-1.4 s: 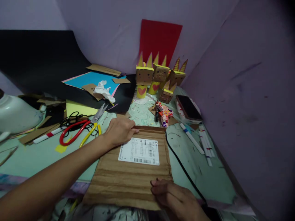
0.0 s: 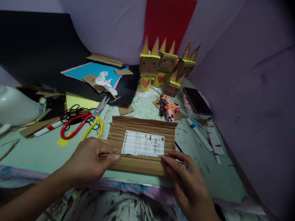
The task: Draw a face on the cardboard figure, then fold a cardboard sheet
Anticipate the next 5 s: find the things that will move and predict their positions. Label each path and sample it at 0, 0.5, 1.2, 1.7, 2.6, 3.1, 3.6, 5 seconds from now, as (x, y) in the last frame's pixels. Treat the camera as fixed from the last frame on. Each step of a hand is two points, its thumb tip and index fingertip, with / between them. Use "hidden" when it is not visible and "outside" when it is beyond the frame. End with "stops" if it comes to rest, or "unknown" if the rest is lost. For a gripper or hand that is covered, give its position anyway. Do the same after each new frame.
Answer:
creased cardboard sheet with white label: (142, 147) (142, 144) (143, 141) (143, 137) (146, 137) (146, 139) (146, 159) (145, 138)
left hand: (121, 155)/(107, 166) (122, 149)/(111, 155) (113, 145)/(118, 139) (114, 139)/(119, 138) (127, 148)/(143, 141) (121, 146)/(126, 126) unknown
right hand: (169, 172)/(163, 159) (157, 165)/(150, 153) (158, 157)/(152, 143) (160, 150)/(154, 143) (194, 148)/(188, 142) (169, 161)/(179, 140) (162, 193)/(153, 191) (155, 167)/(149, 165)

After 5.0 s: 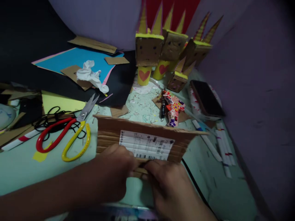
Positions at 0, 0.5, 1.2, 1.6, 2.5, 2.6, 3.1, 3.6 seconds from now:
creased cardboard sheet with white label: (142, 147) (138, 149) (141, 146) (141, 158) (141, 146) (141, 145) (140, 161) (139, 174)
left hand: (125, 176)/(128, 181) (118, 181)/(128, 180) (111, 179)/(125, 173) (113, 202)/(128, 183) (117, 177)/(131, 173) (119, 172)/(131, 172) (92, 207)/(120, 174) (90, 192)/(110, 175)
right hand: (153, 184)/(146, 182) (151, 177)/(150, 180) (161, 180)/(151, 175) (144, 183)/(138, 187) (152, 178)/(144, 176) (152, 175)/(144, 175) (167, 192)/(157, 188) (183, 210)/(172, 190)

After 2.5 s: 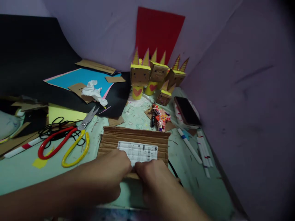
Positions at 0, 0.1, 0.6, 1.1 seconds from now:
creased cardboard sheet with white label: (135, 151) (135, 150) (134, 165) (132, 176)
left hand: (113, 179)/(125, 176) (115, 174)/(125, 174) (88, 210)/(115, 179) (87, 196)/(106, 178)
right hand: (144, 181)/(136, 179) (143, 177)/(137, 177) (157, 193)/(148, 190) (169, 205)/(160, 190)

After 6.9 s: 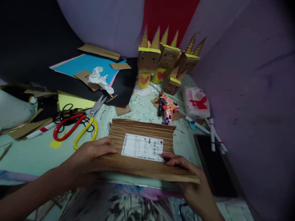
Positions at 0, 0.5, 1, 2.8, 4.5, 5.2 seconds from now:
creased cardboard sheet with white label: (142, 153) (142, 151) (144, 156) (145, 124) (137, 124) (177, 122)
right hand: (171, 171)/(168, 168) (170, 165)/(166, 166) (181, 184)/(180, 170) (227, 125)/(215, 111) (176, 129)/(168, 124) outside/(237, 88)

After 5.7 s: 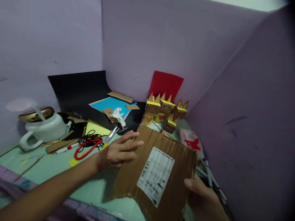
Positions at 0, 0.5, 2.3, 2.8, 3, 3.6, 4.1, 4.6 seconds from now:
creased cardboard sheet with white label: (156, 174) (152, 177) (145, 181) (139, 182) (139, 184) (139, 185) (146, 185) (145, 186)
scissors with red and yellow handles: (96, 145) (96, 145) (96, 145) (104, 144) (102, 145) (83, 161) hidden hidden
left hand: (135, 154)/(137, 158) (125, 135)/(130, 133) (133, 164)/(131, 166) (94, 154)/(97, 151) (93, 154)/(96, 153) (91, 154)/(92, 146) unknown
right hand: (181, 175)/(171, 159) (169, 177)/(171, 166) (155, 144)/(152, 146) (150, 145)/(146, 148) (150, 145)/(146, 147) (152, 145)/(147, 148) (164, 144)/(160, 144) (165, 144)/(162, 145)

